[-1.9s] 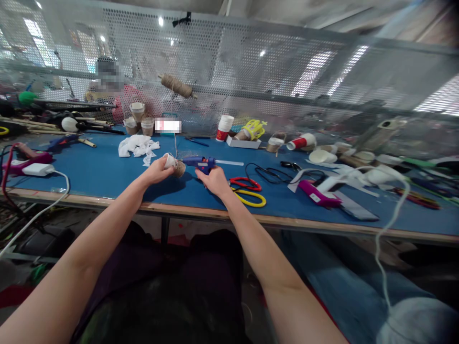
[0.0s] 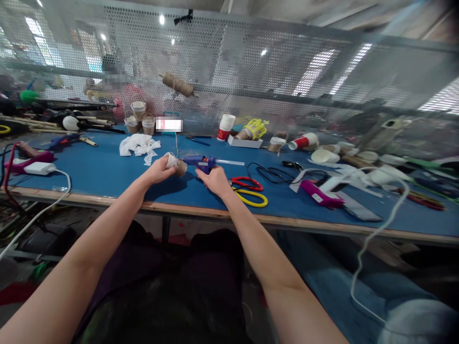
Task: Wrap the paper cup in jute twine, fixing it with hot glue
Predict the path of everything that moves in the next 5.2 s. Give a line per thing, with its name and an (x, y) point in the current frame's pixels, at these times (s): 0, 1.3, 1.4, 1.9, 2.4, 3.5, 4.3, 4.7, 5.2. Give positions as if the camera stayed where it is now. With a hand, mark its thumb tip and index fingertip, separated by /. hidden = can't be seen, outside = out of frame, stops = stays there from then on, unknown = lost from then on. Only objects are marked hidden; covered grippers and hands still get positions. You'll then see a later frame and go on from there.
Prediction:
twine-wrapped paper cup: (177, 164) (175, 164) (175, 164) (177, 164) (178, 165) (184, 173) stops
blue hot glue gun: (202, 162) (203, 167) (203, 166) (202, 161) (209, 155) (216, 162) stops
jute twine strand: (177, 146) (177, 146) (177, 146) (177, 146) (177, 146) (179, 148) (185, 148) stops
left hand: (174, 168)/(177, 166) (173, 166)/(179, 161) (173, 167)/(179, 162) (175, 169)/(176, 167) (177, 166)/(179, 164) (184, 175)/(185, 173) stops
right hand: (197, 170)/(197, 175) (197, 174)/(198, 178) (198, 173)/(199, 177) (196, 169)/(199, 178) (202, 161)/(204, 162) (180, 156)/(183, 160) (188, 152)/(192, 157) (187, 156)/(191, 160) (185, 159)/(189, 163)

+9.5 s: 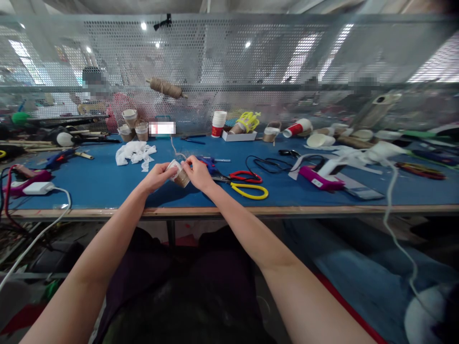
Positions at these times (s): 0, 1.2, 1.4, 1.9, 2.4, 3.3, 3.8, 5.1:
twine-wrapped paper cup: (179, 174) (181, 169) (183, 165) (181, 165) (180, 162) (182, 162) (179, 161) (180, 166)
red and yellow scissors: (236, 182) (236, 182) (236, 182) (236, 182) (236, 182) (236, 182) (233, 181) (240, 144)
jute twine strand: (177, 154) (175, 151) (175, 147) (175, 144) (176, 140) stops
left hand: (178, 169)/(177, 174) (180, 169)/(175, 171) (183, 165)/(178, 167) (184, 164)/(178, 166) (180, 165)/(175, 166) (183, 167)/(187, 162) (181, 170)/(180, 148) (180, 178)/(179, 158)
right hand: (182, 162)/(186, 167) (189, 157)/(190, 167) (187, 157)/(192, 165) (187, 161)/(191, 164) (209, 160)/(215, 163) (228, 170)/(228, 169) (246, 188)/(230, 178) (236, 143)/(231, 144)

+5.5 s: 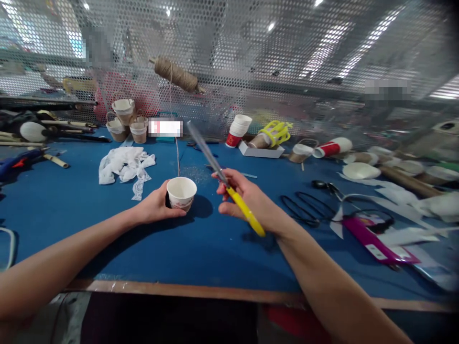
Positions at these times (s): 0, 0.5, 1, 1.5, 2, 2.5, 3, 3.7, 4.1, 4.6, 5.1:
twine-wrapped paper cup: (181, 194) (177, 187) (176, 191) (175, 191) (175, 190) stops
red and yellow scissors: (227, 185) (216, 197) (213, 199) (213, 200) (213, 201) (216, 198) stops
left hand: (185, 213)/(182, 183) (181, 201)/(177, 185) (182, 206)/(178, 192) (181, 204)/(175, 192) (181, 203)/(176, 192) (181, 197)/(178, 196) (183, 199)/(177, 194) (175, 189)/(178, 193) (181, 197)/(181, 197) (181, 196)/(178, 193) (172, 187)/(179, 194)
right hand: (214, 207)/(216, 177) (205, 223)/(212, 195) (203, 219)/(212, 196) (203, 217)/(211, 200) (204, 216)/(211, 200) (204, 216)/(213, 199) (204, 213)/(213, 202) (205, 213)/(214, 202) (203, 217)/(213, 200) (204, 214)/(215, 205) (205, 212)/(214, 204)

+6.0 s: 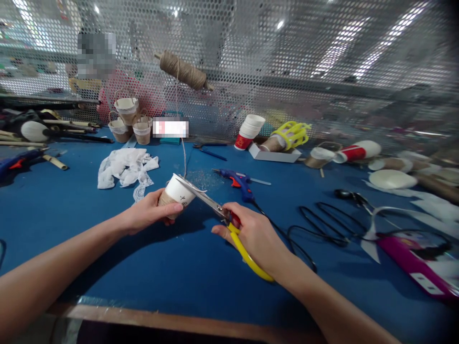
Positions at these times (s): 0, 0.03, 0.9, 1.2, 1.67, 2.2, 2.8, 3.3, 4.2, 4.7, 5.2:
left hand: (184, 206)/(181, 203) (184, 206)/(181, 202) (185, 205)/(182, 203) (184, 204)/(180, 201) (175, 194)/(182, 201) (185, 205)/(182, 205) (175, 196)/(180, 200) (183, 202)/(181, 202) (183, 205)/(181, 201) (175, 198)/(179, 193) (181, 202)/(181, 198)

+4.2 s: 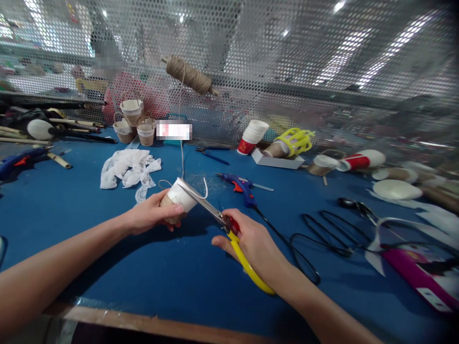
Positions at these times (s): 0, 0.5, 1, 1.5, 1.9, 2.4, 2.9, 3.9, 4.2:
left hand: (186, 208)/(183, 204) (178, 201)/(181, 196) (184, 205)/(183, 201) (182, 204)/(182, 197) (179, 204)/(184, 198) (185, 208)/(183, 201) (176, 199)/(183, 193) (182, 205)/(181, 190) (178, 200)/(183, 195)

